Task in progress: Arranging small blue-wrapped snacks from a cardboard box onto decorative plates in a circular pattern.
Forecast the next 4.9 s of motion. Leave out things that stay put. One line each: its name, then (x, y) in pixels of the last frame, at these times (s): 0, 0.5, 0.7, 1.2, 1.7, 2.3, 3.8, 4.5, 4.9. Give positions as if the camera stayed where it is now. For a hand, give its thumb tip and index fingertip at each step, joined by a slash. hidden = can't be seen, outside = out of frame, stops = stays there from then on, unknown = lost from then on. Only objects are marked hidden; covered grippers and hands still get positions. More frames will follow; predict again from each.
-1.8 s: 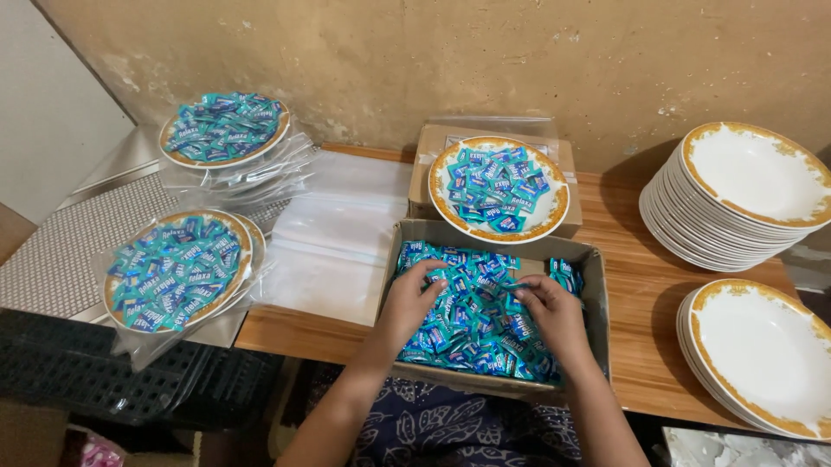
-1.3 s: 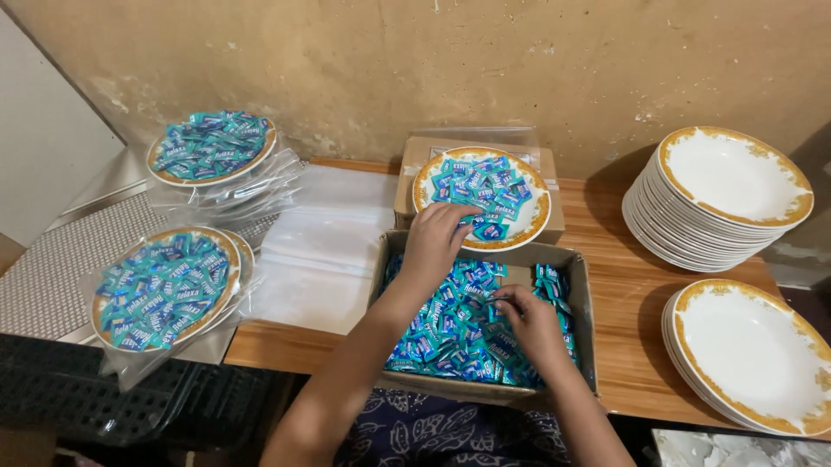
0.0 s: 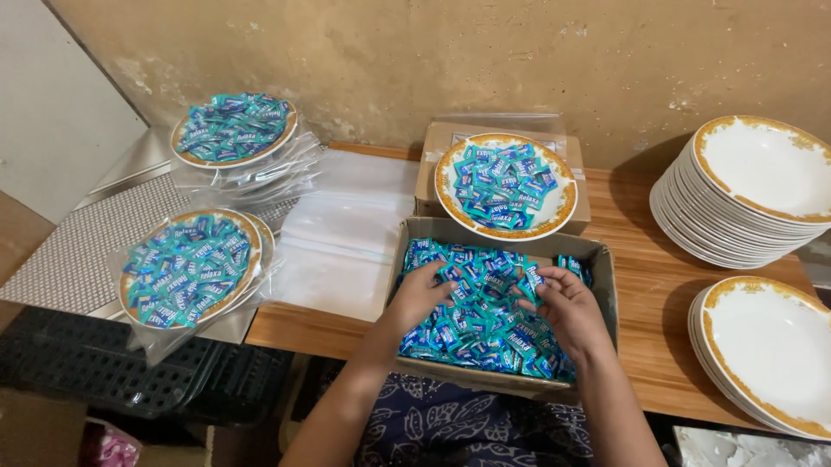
blue-wrapped candy: (530, 283) (527, 232) (507, 219) hidden hidden hidden hidden hidden hidden
blue-wrapped candy: (451, 274) (445, 272) (446, 275) (446, 278) (445, 280) (446, 273) (484, 214) stops
left hand: (456, 284)/(449, 265) (445, 284)/(460, 266) (444, 287)/(460, 268) (446, 287)/(459, 270) (441, 286)/(456, 270) (445, 283)/(455, 270) (474, 225)/(491, 206) (466, 312)/(476, 299) (465, 286)/(470, 278)
right hand: (537, 287)/(536, 271) (544, 242)/(527, 230) (533, 226)/(511, 220) (494, 220)/(488, 202) (464, 220)/(485, 205) (513, 325)/(526, 294) (530, 307)/(515, 274) (530, 301)/(517, 274) (529, 293)/(523, 278)

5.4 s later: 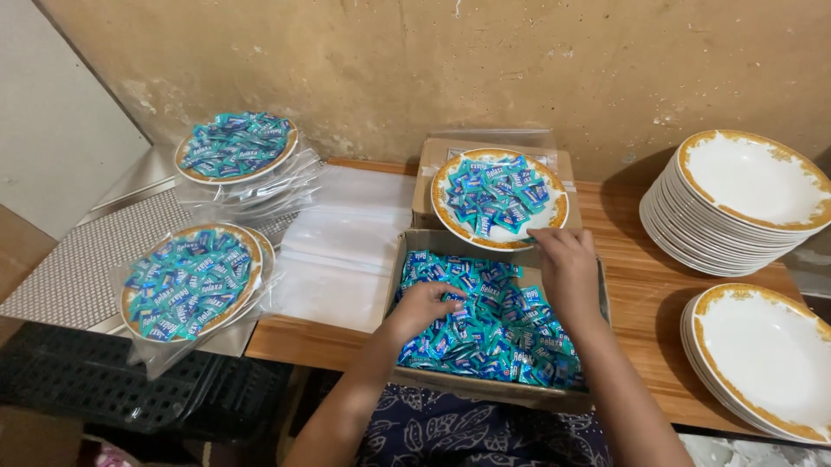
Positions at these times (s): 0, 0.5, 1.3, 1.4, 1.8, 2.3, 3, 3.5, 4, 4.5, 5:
blue-wrapped candy: (453, 298) (452, 297) (451, 288) (451, 288) (451, 290) (494, 231) hidden hidden hidden hidden hidden
blue-wrapped candy: hidden hidden (526, 302) (531, 294) (536, 294) (536, 298) (537, 296) (536, 293) (538, 291) (533, 245) (511, 227)
left hand: (460, 307)/(465, 296) (458, 308)/(463, 293) (454, 302)/(461, 281) (453, 301)/(460, 281) (463, 293)/(474, 275) (488, 237)/(501, 219) (511, 257)/(502, 225) (475, 335)/(486, 315) (470, 292)/(470, 285) (467, 291)/(470, 285) (468, 297)/(472, 291)
right hand: (539, 243)/(526, 233) (539, 253)/(536, 249) (532, 313)/(520, 296) (535, 306)/(526, 288) (537, 303)/(530, 290) (535, 302)/(528, 294) (538, 301)/(531, 292) (538, 300)/(531, 292) (539, 296)/(532, 286) (545, 253)/(535, 246) (515, 229)/(513, 226)

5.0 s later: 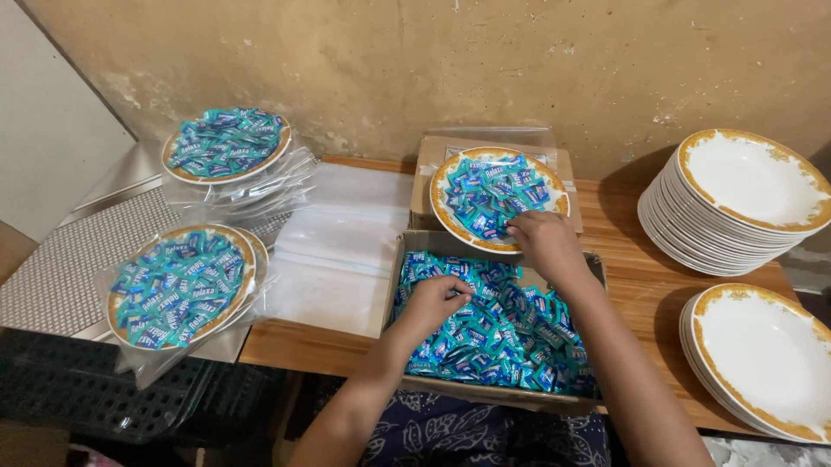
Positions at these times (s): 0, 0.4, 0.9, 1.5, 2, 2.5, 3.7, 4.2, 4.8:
blue-wrapped candy: (458, 293) (457, 291) (455, 289) (498, 244) (530, 229) (530, 219) hidden hidden hidden
blue-wrapped candy: hidden hidden hidden (516, 314) (519, 312) (514, 329) (542, 274) (534, 221) hidden
left hand: (464, 300)/(469, 294) (463, 298)/(468, 292) (461, 297)/(465, 289) (486, 245)/(496, 235) (520, 228)/(524, 222) (549, 253)/(529, 231) (467, 295)/(467, 278) (465, 280)/(461, 268) (460, 279)/(469, 274)
right hand: (512, 231)/(510, 227) (517, 262)/(525, 262) (521, 338)/(506, 320) (525, 315)/(512, 312) (523, 316)/(511, 313) (514, 338)/(504, 328) (551, 281)/(544, 260) (546, 237)/(538, 228) (542, 245)/(544, 239)

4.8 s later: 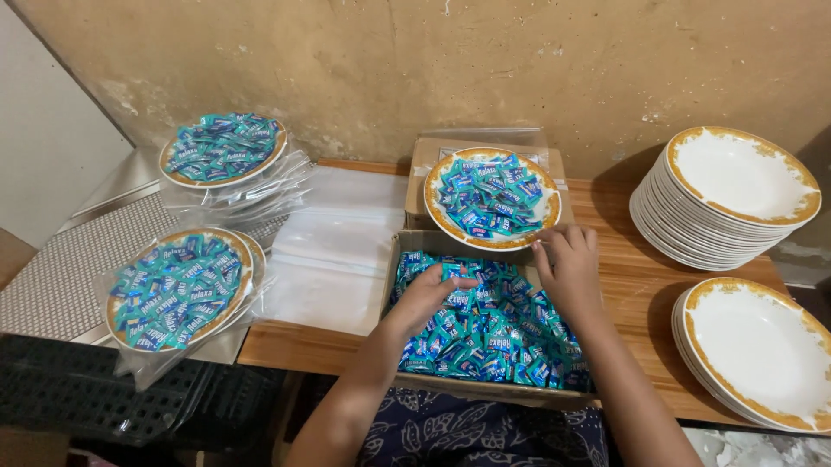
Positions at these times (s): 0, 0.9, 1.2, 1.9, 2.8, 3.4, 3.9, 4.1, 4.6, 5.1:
blue-wrapped candy: (454, 272) (465, 285) (483, 274) (490, 240) hidden hidden hidden hidden hidden hidden
blue-wrapped candy: hidden (500, 311) (502, 309) (501, 306) (512, 299) (513, 299) (530, 238) (518, 226) hidden hidden
left hand: (454, 279)/(463, 274) (460, 291)/(482, 269) (472, 282)/(497, 266) (495, 255)/(495, 241) (453, 338)/(467, 317) (460, 288)/(463, 279) (457, 288)/(459, 277) stops
right hand: (534, 244)/(536, 238) (511, 321)/(505, 310) (511, 318)/(509, 307) (512, 316)/(505, 300) (516, 305)/(510, 289) (517, 304)/(513, 291) (534, 244)/(536, 237) (529, 235)/(525, 225) (520, 246)/(520, 244) (498, 352)/(498, 312)

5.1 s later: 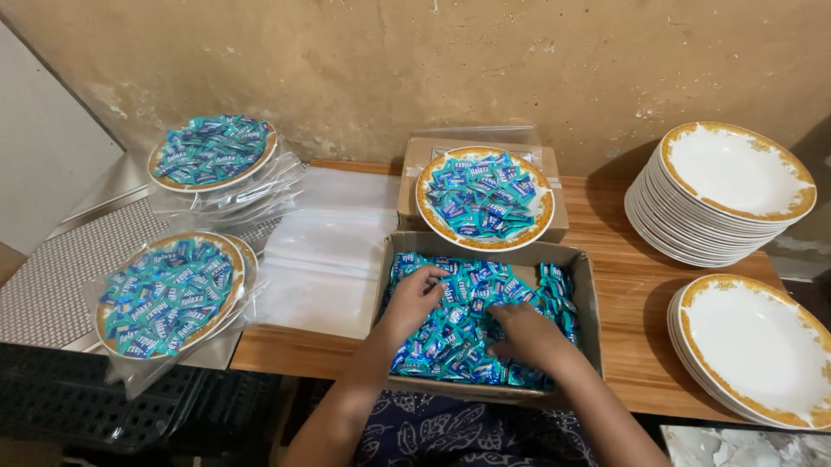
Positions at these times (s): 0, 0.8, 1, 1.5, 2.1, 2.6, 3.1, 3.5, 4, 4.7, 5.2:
blue-wrapped candy: (441, 282) (448, 255) (466, 230) hidden hidden hidden hidden hidden hidden hidden hidden
blue-wrapped candy: hidden (501, 321) (498, 323) (497, 322) (499, 313) (500, 311) (505, 305) (521, 235) (503, 229) hidden hidden
left hand: (444, 286)/(448, 276) (450, 257)/(458, 246) (462, 234)/(472, 226) (485, 246)/(482, 221) (449, 331)/(459, 323) (457, 309)/(459, 302) (452, 304)/(455, 290) (453, 308)/(457, 296) (451, 309)/(456, 300) stops
right hand: (491, 351)/(491, 311) (504, 330)/(493, 318) (505, 331)/(492, 318) (506, 327)/(491, 315) (508, 320)/(492, 306) (510, 319)/(493, 303) (513, 310)/(499, 296) (514, 245)/(517, 222) (477, 252)/(488, 233) (443, 235)/(460, 216) (448, 239)/(468, 219)

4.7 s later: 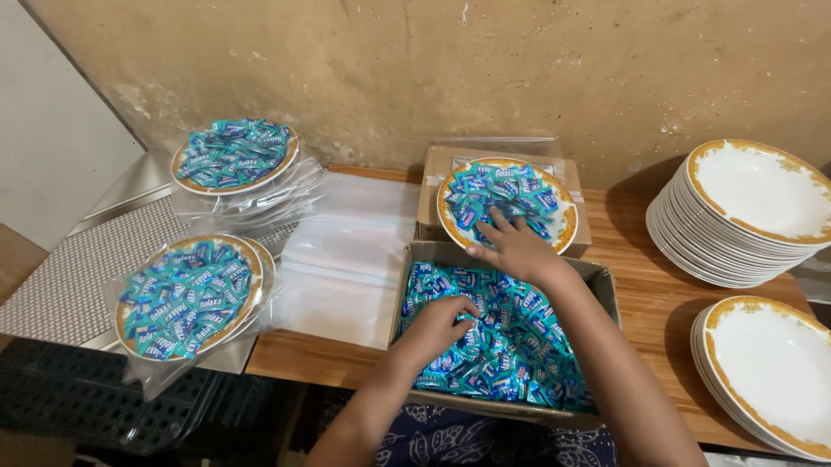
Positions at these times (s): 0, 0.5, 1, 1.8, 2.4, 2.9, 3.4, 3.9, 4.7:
blue-wrapped candy: (466, 318) (468, 317) (466, 318) (463, 312) (460, 300) (468, 301) (468, 308) (466, 310) (472, 312)
blue-wrapped candy: hidden hidden hidden hidden (539, 307) (543, 313) (546, 314) (551, 243) hidden
left hand: (472, 324)/(478, 316) (472, 323)/(478, 318) (470, 324)/(476, 316) (465, 308)/(469, 303) (464, 303)/(468, 295) (468, 305)/(473, 297) (467, 305)/(476, 305) (461, 308)/(477, 311) (469, 315)/(483, 308)
right hand: (465, 246)/(481, 226) (469, 250)/(488, 230) (504, 244)/(505, 229) (524, 351)/(515, 333) (539, 312)/(538, 299) (546, 320)/(541, 304) (551, 319)/(541, 303) (553, 253)/(550, 231) (531, 337)/(519, 326)

